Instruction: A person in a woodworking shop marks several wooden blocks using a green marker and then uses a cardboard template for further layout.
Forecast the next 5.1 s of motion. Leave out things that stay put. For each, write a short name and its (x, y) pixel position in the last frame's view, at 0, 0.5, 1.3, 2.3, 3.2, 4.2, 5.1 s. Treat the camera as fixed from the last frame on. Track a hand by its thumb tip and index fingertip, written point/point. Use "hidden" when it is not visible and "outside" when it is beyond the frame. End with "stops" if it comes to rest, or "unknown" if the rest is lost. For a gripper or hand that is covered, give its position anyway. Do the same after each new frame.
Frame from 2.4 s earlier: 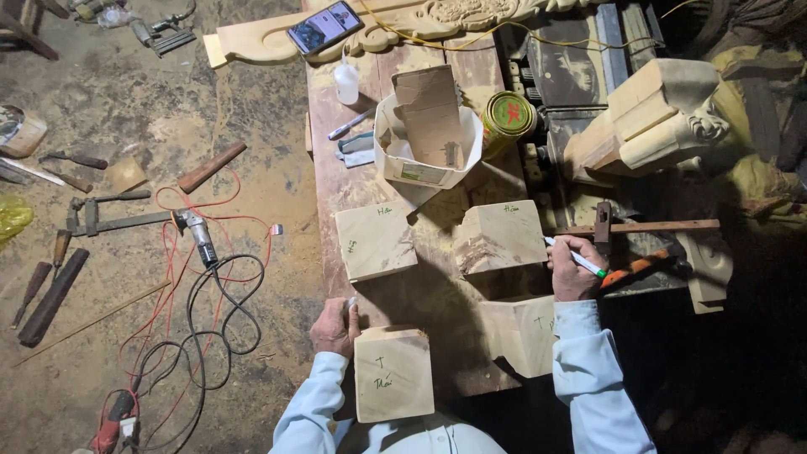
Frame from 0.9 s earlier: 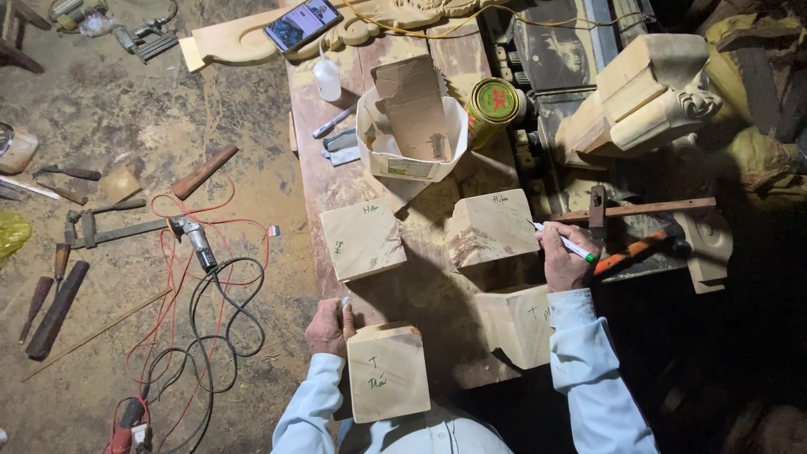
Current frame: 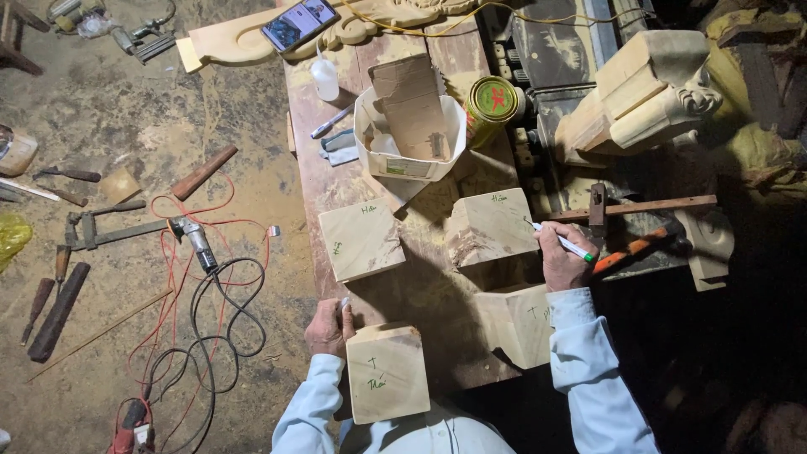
green and white marker: (565, 242) (568, 244) (571, 246) (572, 246) (646, 431) outside outside
translucent marker cap: (345, 303) (346, 302) (346, 303) (346, 303) (343, 303) outside outside
left hand: (346, 305)/(343, 306) (346, 305)/(343, 304) (346, 304)/(343, 305) (346, 303)/(343, 304) (343, 304)/(341, 305) outside outside
right hand: (546, 224)/(546, 221) (548, 226)/(549, 222) (551, 227)/(550, 223) (550, 228)/(548, 228) (637, 396)/(633, 392) outside outside

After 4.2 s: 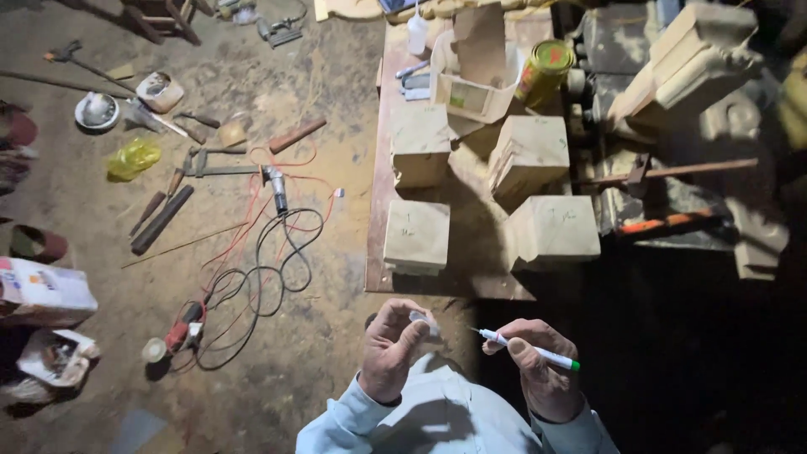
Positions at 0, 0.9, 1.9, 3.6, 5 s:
green and white marker: (530, 349) (417, 348) (368, 339) (374, 196) (422, 113)
translucent marker cap: (422, 320) (328, 287) (304, 295) hidden hidden
cardboard template: (480, 45) (480, 45) (480, 45) (480, 45) (519, 107)
pale purple pen: (412, 69) (412, 69) (412, 69) (412, 69) (345, 99)
left hand: (423, 325)/(420, 317) (324, 287)/(329, 286) (299, 291)/(305, 294) (354, 129)/(362, 138) (347, 108)/(349, 106)
right hand: (513, 340)/(501, 335) (374, 310)/(368, 304) (315, 298)/(313, 293) (369, 130)/(376, 117) (530, 97)/(563, 85)

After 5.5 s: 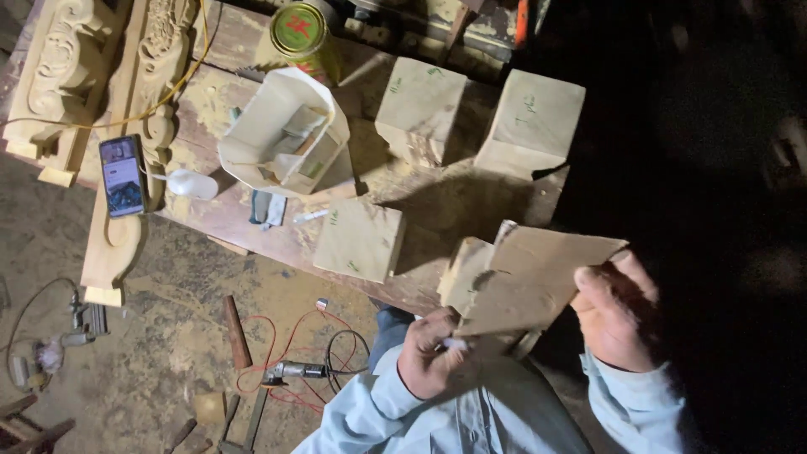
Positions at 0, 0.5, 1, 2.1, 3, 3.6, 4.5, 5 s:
cardboard template: (536, 280) (278, 277) (535, 221) (339, 229) (319, 217) (322, 241) (322, 248) (408, 267)
pale purple pen: (455, 344) (292, 376) (318, 312) (317, 306) (279, 332) (238, 306) (242, 281) (232, 277)
left hand: (469, 347)/(459, 349) (325, 361)/(328, 358) (348, 294)/(334, 284) (347, 282)/(336, 302) (304, 305)/(308, 322) (291, 276)/(277, 281) (284, 271)/(278, 275) (253, 270)/(272, 260)
right hand: (586, 275)/(584, 248) (503, 358)/(526, 268) (538, 245)/(542, 243) (323, 225)/(333, 229) (306, 219)/(322, 205) (335, 224)/(348, 236) (345, 243)/(338, 226) (326, 255)/(320, 238)

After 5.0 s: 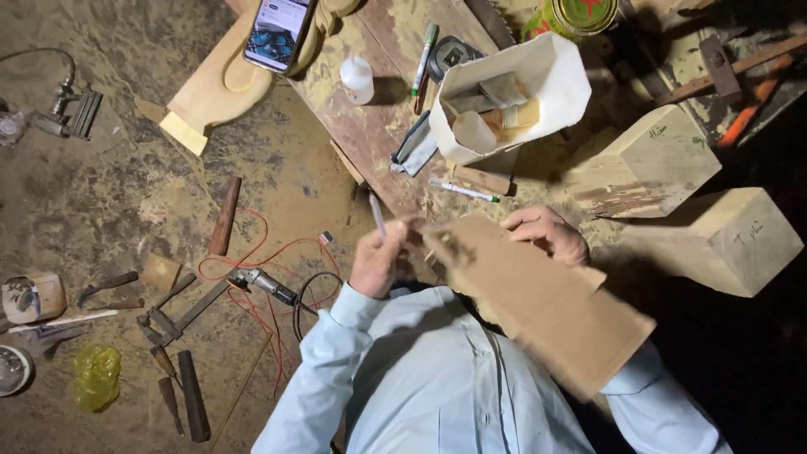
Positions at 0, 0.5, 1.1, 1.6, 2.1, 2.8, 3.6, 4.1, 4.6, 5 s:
cardboard template: (536, 300) (497, 286) (494, 292) (489, 269) (499, 270) (495, 265) stops
pale purple pen: (378, 216) (393, 250) (387, 256) (417, 252) (415, 274) (416, 287) (424, 294) (406, 266) (423, 284) (422, 281)
wooden leg block with green writing: (590, 374) (590, 374) (638, 302) (665, 308) stops
left hand: (403, 221)/(419, 219) (431, 259)/(431, 248) (425, 267)/(425, 257) (442, 254)/(439, 250) (437, 271)/(436, 254) (439, 272)/(436, 251) (436, 271)/(437, 252) (437, 267)/(437, 255) (442, 265)/(443, 249) (443, 268)/(443, 252)
right hand: (516, 264)/(508, 240) (570, 329)/(592, 264) (615, 345)/(665, 278) (476, 311)/(496, 260) (465, 300)/(471, 250) (467, 305)/(463, 254) (468, 305)/(466, 254) (472, 281)/(466, 258) (454, 288)/(468, 259) (475, 282)/(468, 262)

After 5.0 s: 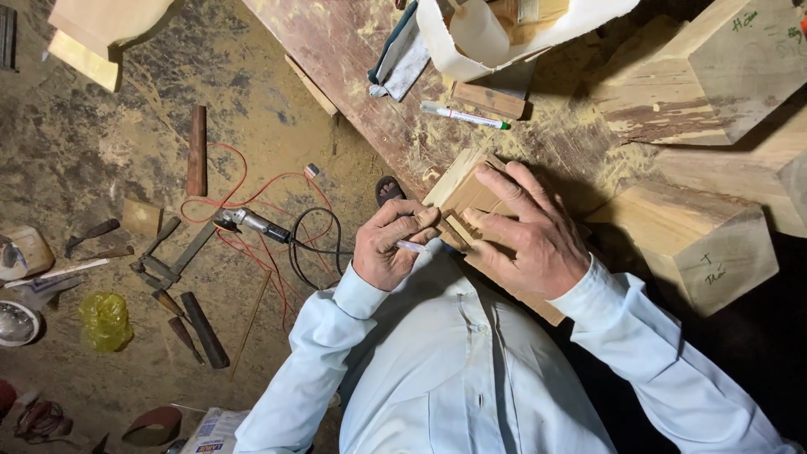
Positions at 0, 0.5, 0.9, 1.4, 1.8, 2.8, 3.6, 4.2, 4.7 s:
cardboard template: (494, 221) (496, 220) (496, 220) (500, 220) (501, 217) (495, 213) (522, 227) (534, 239) (540, 240)
pale purple pen: (411, 246) (410, 252) (402, 244) (397, 250) (399, 251) (402, 253) (424, 227) (470, 238) (478, 290)
left hand: (437, 228)/(436, 210) (436, 230)/(434, 212) (440, 230)/(434, 211) (437, 229)/(429, 213) (437, 228)/(432, 216) (433, 232)/(434, 217) (406, 244)/(423, 224) (456, 258)/(461, 258) (488, 261)/(495, 259)
right hand: (477, 240)/(468, 217) (456, 247)/(468, 216) (446, 236)/(465, 215) (448, 237)/(464, 213) (449, 236)/(467, 212) (453, 242)/(448, 192) (450, 243)/(457, 206) (463, 245)/(462, 206) (463, 246)/(461, 203)

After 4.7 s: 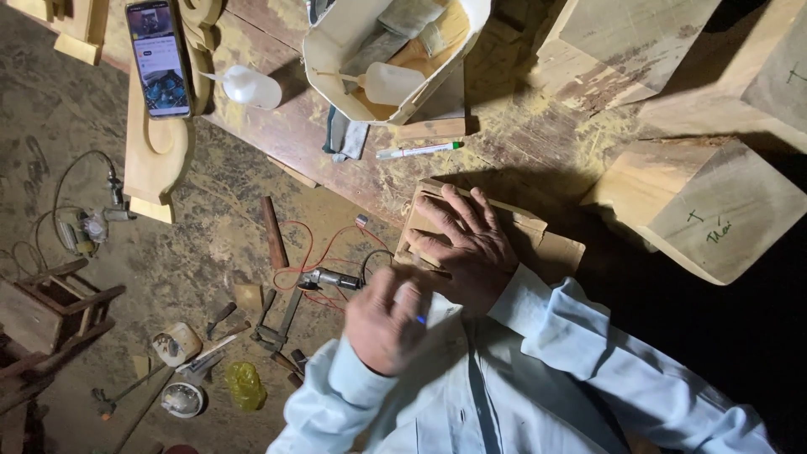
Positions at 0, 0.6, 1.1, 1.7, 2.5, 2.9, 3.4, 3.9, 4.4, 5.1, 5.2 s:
pale purple pen: (417, 310) (388, 304) (406, 299) (440, 305) (397, 285) (430, 311) (413, 310) (405, 285) (403, 295) (416, 310) (406, 309)
left hand: (425, 282)/(425, 280) (411, 281)/(417, 279) (419, 273)/(422, 273) (429, 282)/(434, 274) (415, 269)/(419, 267) (435, 288)/(451, 284) (438, 287)/(443, 280) (421, 265)/(417, 269) (419, 273)/(416, 277) (440, 281)/(445, 277) (424, 276)/(425, 273)

